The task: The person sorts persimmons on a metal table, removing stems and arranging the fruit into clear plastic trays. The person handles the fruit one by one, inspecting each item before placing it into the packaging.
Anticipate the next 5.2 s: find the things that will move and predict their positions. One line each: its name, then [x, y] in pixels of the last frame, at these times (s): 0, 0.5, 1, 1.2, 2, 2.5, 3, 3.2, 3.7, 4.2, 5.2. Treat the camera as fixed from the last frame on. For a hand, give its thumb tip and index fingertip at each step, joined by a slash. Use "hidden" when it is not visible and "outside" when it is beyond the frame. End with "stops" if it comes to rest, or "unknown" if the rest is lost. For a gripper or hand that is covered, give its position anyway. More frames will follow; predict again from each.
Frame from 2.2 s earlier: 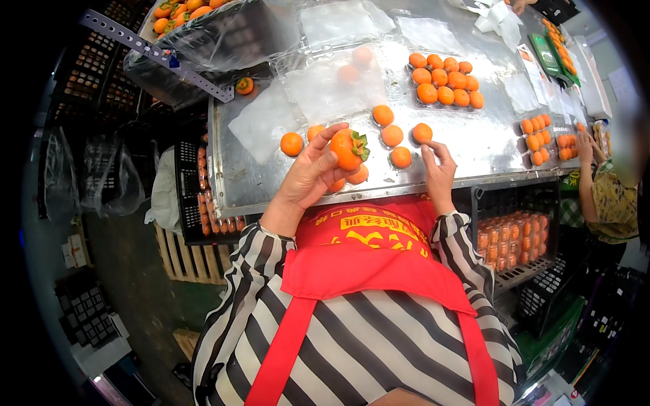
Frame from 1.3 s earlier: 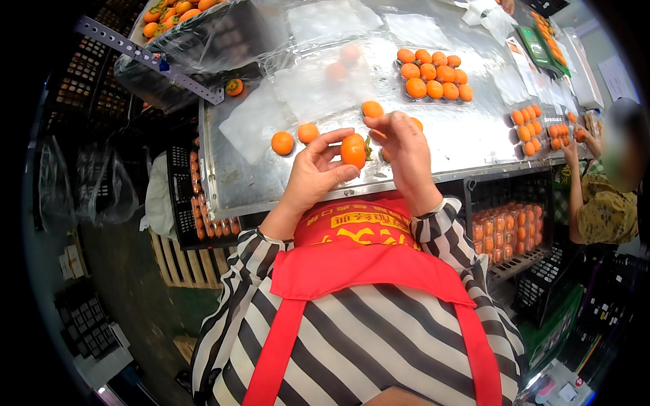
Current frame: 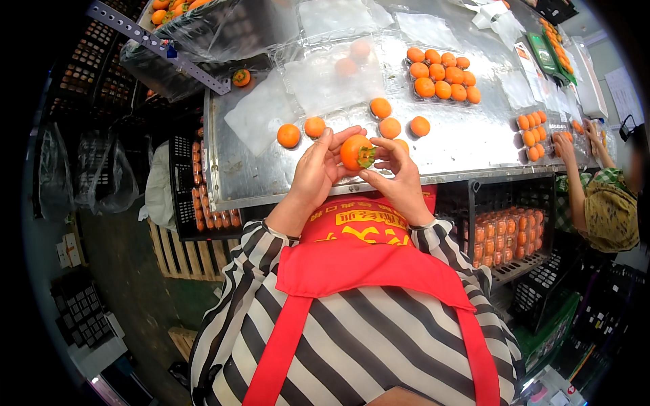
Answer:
persimmon with green calyx: [356, 153] [360, 153] [360, 150] [359, 150] [361, 154] [366, 150] [362, 151] [359, 150] [354, 154] [345, 155] [369, 135]
left hand: [323, 128]/[359, 129] [347, 149]/[360, 129] [347, 144]/[354, 133] [349, 146]/[354, 133] [351, 141]/[355, 134] [360, 162]/[363, 133] [357, 166]/[360, 131] [354, 165]/[357, 130] [349, 168]/[354, 135] [335, 152]/[349, 137] [366, 141]/[364, 126]
right hand: [361, 173]/[371, 140] [361, 170]/[370, 140] [360, 168]/[368, 139] [359, 167]/[368, 139] [360, 172]/[370, 140] [366, 165]/[374, 140] [365, 164]/[370, 140] [363, 163]/[370, 138] [359, 157]/[364, 140] [359, 146]/[360, 146] [372, 138]/[377, 127]

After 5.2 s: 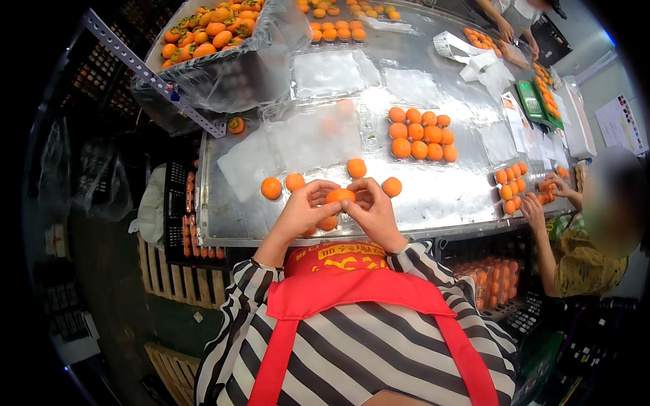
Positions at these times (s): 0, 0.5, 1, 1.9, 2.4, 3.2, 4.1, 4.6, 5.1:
persimmon with green calyx: [340, 198] [341, 183] [342, 185] [328, 177] [340, 181] outside hidden hidden hidden
left hand: [337, 203]/[338, 189] [322, 180]/[337, 166] [334, 200]/[339, 164] [303, 167]/[335, 177] [320, 173]/[341, 170] outside [267, 179]/[268, 171] [270, 177]/[270, 169] [260, 177]/[258, 168]
right hand: [342, 201]/[349, 191] [353, 193]/[351, 171] [363, 179]/[351, 169] [355, 186]/[355, 174] [342, 197]/[347, 168] [360, 188]/[359, 173] [362, 192]/[358, 195] [358, 203]/[353, 194] [356, 202]/[350, 198]

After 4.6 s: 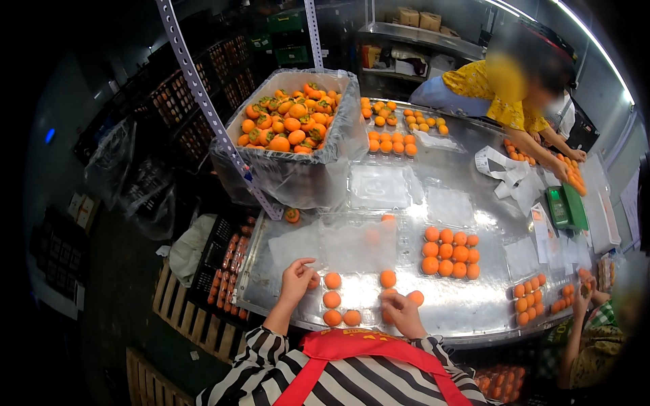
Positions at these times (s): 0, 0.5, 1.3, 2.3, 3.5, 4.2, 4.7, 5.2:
left hand: [312, 268]/[314, 260] [303, 265]/[303, 257] [273, 291]/[266, 282] [271, 289]/[264, 279] [271, 290]/[265, 281] [271, 291]/[266, 283] stops
right hand: [382, 306]/[379, 298] [380, 305]/[376, 301] [378, 308]/[375, 303] [385, 298]/[381, 309] [446, 288]/[443, 287] stops

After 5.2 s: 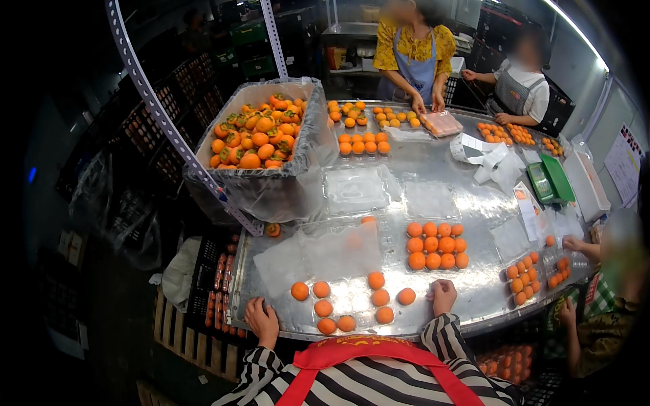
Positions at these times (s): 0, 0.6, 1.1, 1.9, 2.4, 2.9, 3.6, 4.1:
right hand: [435, 282]/[435, 282] [443, 279]/[435, 286] [439, 278]/[431, 286] [460, 289]/[467, 285] [455, 286]/[469, 280] [456, 285]/[470, 278] [447, 277]/[444, 276] [434, 265]/[432, 266]

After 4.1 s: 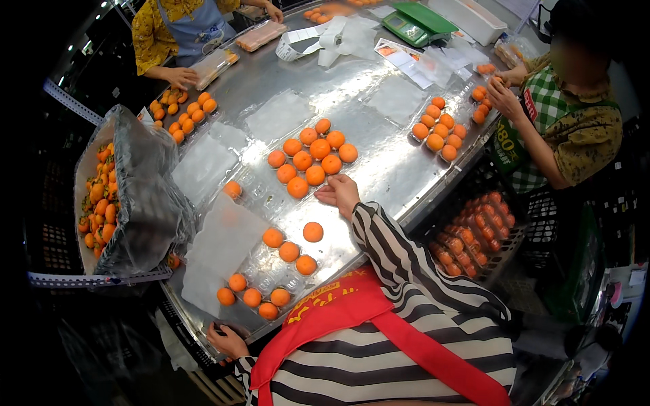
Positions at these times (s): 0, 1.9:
clear plastic tray of twelve persimmons: [311, 157] [335, 127]
right hand: [328, 177]/[328, 179] [328, 202]/[332, 200]

